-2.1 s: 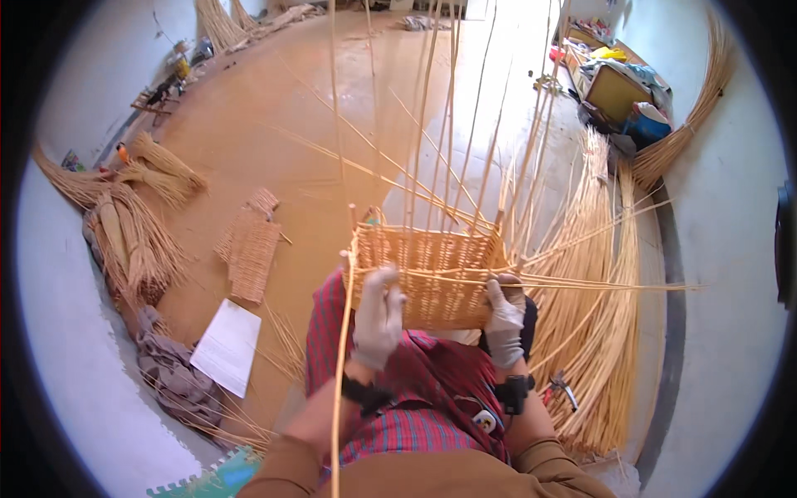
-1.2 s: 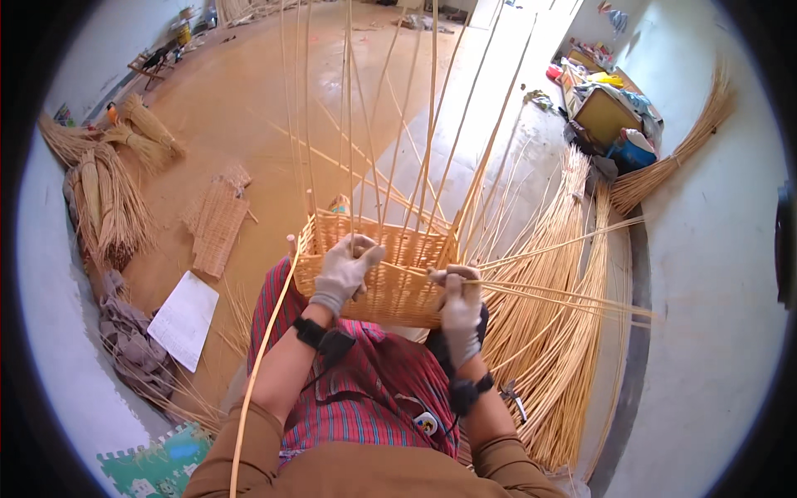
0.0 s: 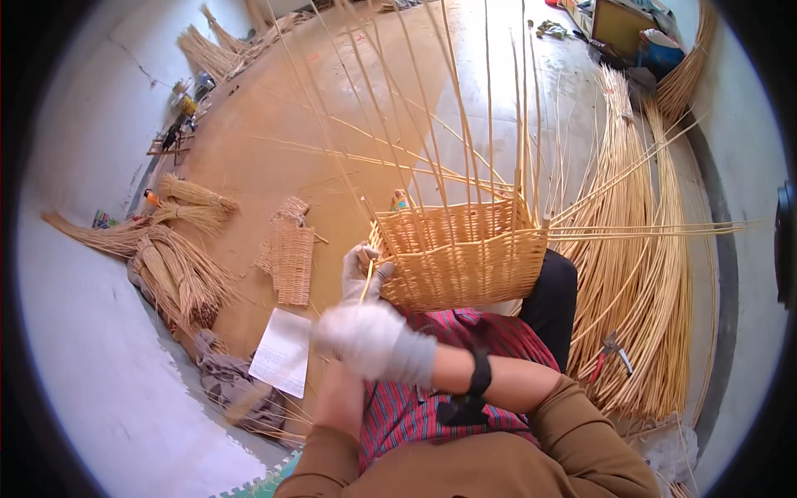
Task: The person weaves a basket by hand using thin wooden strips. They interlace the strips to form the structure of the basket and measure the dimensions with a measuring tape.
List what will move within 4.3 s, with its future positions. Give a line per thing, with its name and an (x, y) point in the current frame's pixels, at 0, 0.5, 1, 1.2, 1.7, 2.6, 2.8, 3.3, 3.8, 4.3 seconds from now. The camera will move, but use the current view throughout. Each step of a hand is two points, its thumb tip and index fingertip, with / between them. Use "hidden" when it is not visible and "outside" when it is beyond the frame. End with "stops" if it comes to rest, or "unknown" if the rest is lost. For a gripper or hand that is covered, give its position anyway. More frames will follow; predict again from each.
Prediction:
left hand: (390, 270)/(369, 252) (397, 263)/(379, 249) (414, 248)/(405, 245) (417, 244)/(410, 250) (426, 232)/(398, 219) (458, 226)/(436, 209) (440, 214)/(418, 204) (510, 228)/(505, 234) (518, 262)/(528, 223) (515, 256)/(517, 228)
right hand: (353, 334)/(324, 323) (495, 230)/(502, 222) (484, 226)/(492, 218) (411, 173)/(404, 143) (502, 240)/(498, 231) (537, 245)/(533, 234) (553, 230)/(551, 221) (574, 133)/(576, 115) (603, 183)/(598, 178) (489, 276)/(484, 240)

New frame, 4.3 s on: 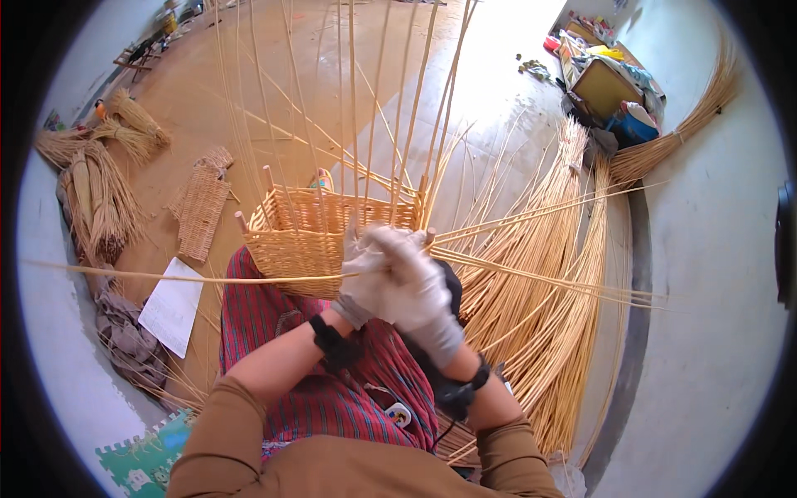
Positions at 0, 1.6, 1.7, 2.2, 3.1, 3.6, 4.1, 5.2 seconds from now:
partly woven wicker basket: (330, 242) (324, 262) (352, 256) (340, 305) (328, 244) (338, 224) (330, 246) (346, 242)
left hand: (405, 263)/(414, 234) (363, 230)/(362, 200) (321, 225)/(323, 195) (302, 345)/(258, 253) (308, 209)/(280, 184) (301, 213)/(300, 202) (302, 216)/(296, 202) (346, 194)/(324, 167)
right hand: (370, 275)/(372, 237) (473, 280)/(468, 275) (470, 254)/(463, 243) (383, 342)/(406, 266) (356, 286)/(372, 251) (205, 242)/(180, 197) (424, 210)/(429, 204) (391, 240)/(395, 231)

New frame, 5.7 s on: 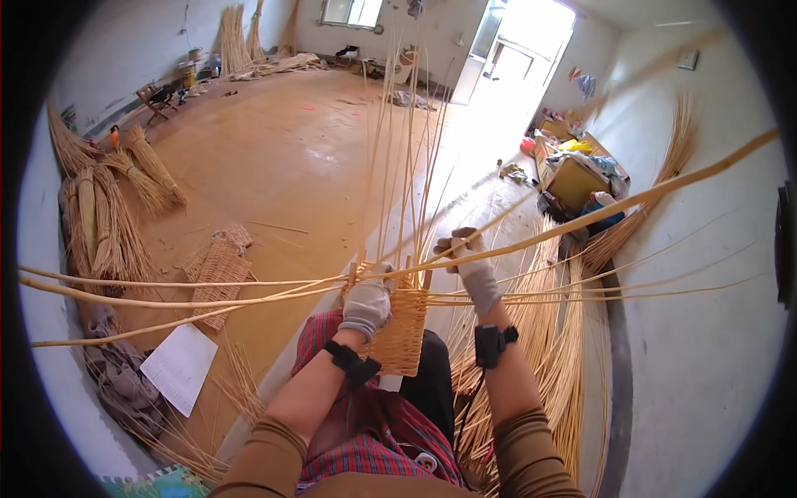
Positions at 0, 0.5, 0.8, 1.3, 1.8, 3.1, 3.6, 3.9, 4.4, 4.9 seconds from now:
partly woven wicker basket: (391, 319) (390, 317) (392, 320) (389, 320) (391, 319) (385, 322) (383, 325) (388, 325) (384, 325) (377, 328)
left hand: (390, 283)/(389, 281) (387, 276)/(381, 278) (388, 279)/(382, 279) (384, 306)/(384, 287) (391, 304)/(390, 278) (365, 302)/(350, 280) (357, 305)/(355, 283) (365, 299)/(362, 285) (361, 292)/(360, 283) (362, 292)/(358, 283)
right hand: (453, 239)/(453, 233) (389, 208)/(386, 182) (401, 215)/(397, 195) (442, 275)/(433, 271) (430, 268)/(436, 244) (295, 349)/(288, 336) (435, 299)/(426, 295) (436, 290)/(432, 282) (375, 226)/(373, 210) (389, 221)/(401, 207)

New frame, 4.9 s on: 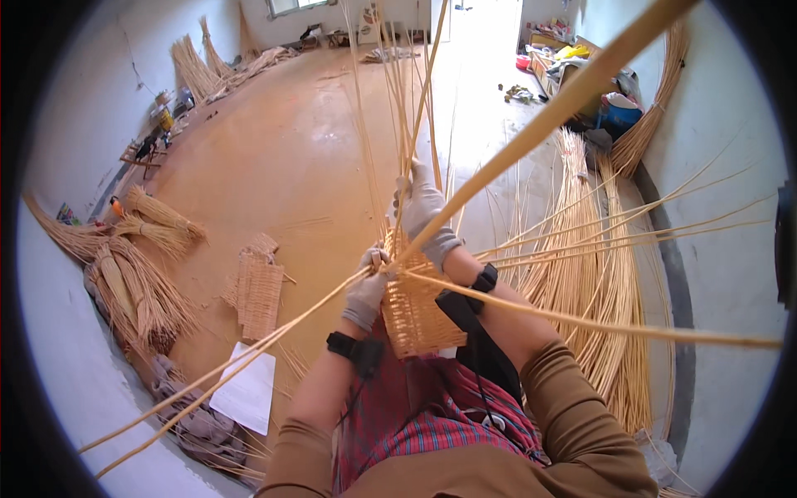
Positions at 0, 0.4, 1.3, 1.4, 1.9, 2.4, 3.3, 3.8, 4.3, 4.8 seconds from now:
partly woven wicker basket: (421, 299) (426, 295) (423, 291) (423, 289) (424, 288) (417, 291) (427, 285) (425, 281) (423, 284) (419, 286)
left hand: (395, 265)/(389, 257) (397, 268)/(390, 258) (440, 275)/(433, 285) (436, 275)/(432, 286) (433, 297)/(419, 282) (383, 312)/(376, 286) (431, 288)/(415, 285) (431, 280)/(418, 286) (439, 298)/(428, 270) (397, 298)/(391, 284)
right hand: (401, 184)/(409, 165) (470, 235)/(468, 237) (472, 233)/(477, 234) (467, 234)/(473, 234) (470, 247)/(479, 235) (474, 287)/(463, 290) (488, 268)/(492, 262) (419, 217)/(417, 195) (451, 299)/(463, 263) (406, 323)/(403, 293)

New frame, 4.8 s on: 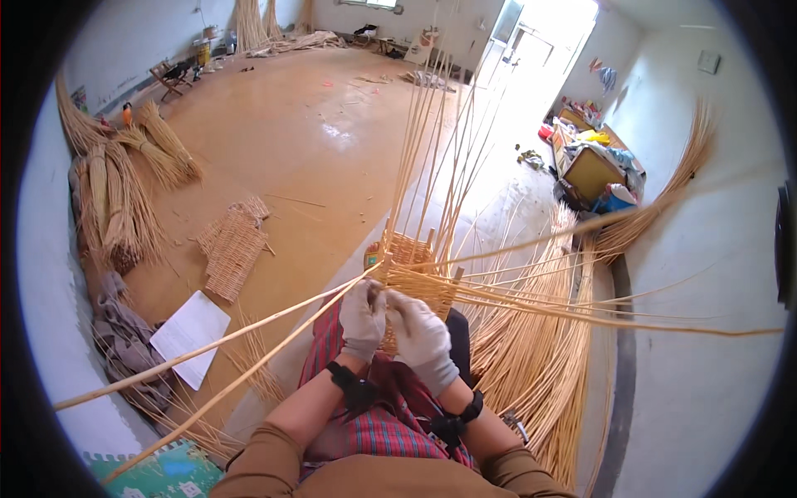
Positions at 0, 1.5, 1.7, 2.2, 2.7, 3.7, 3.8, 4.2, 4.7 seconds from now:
partly woven wicker basket: (411, 286) (417, 290) (415, 287) (401, 287) (411, 283) (407, 282) (406, 282) (394, 278) (397, 288)
left hand: (384, 293)/(383, 279) (390, 308)/(394, 291) (378, 299)/(391, 285) (383, 293)/(387, 282) (414, 301)/(410, 298) (432, 314)/(444, 281) (429, 315)/(444, 284) (438, 303)/(441, 290) (442, 265)/(433, 244)
right hand: (393, 314)/(399, 286) (441, 335)/(435, 326) (456, 304)/(451, 300) (434, 247)/(460, 216) (487, 311)/(487, 305) (522, 276)/(516, 271) (523, 276)/(517, 270) (409, 308)/(403, 292) (445, 295)/(457, 293)

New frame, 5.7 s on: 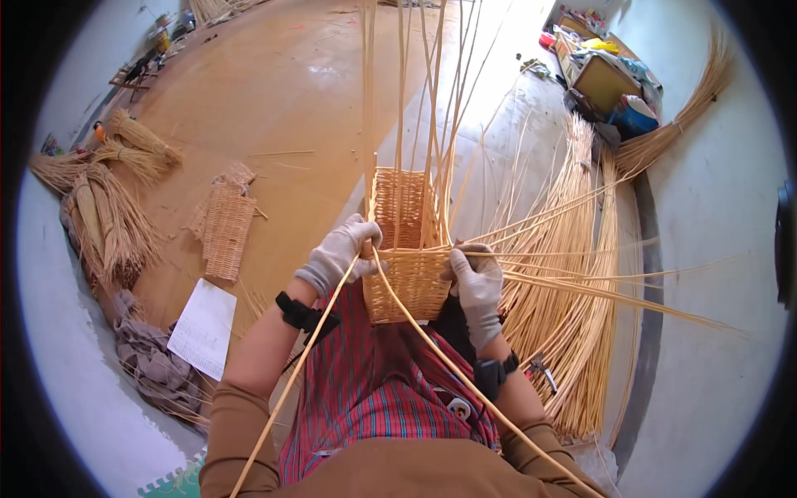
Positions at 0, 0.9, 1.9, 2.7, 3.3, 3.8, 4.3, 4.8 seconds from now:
left hand: (384, 272)/(374, 249) (400, 255)/(386, 229) (415, 255)/(394, 228) (402, 217)/(389, 216) (417, 244)/(398, 226) (407, 252)/(395, 237) (366, 269)/(368, 246) (410, 241)/(402, 224)
right hand: (456, 254)/(459, 251) (444, 347)/(416, 328) (400, 243)/(390, 272) (346, 130)/(336, 131) (370, 136)/(365, 138) (448, 316)/(436, 304) (484, 244)/(473, 242) (485, 246)/(486, 242)

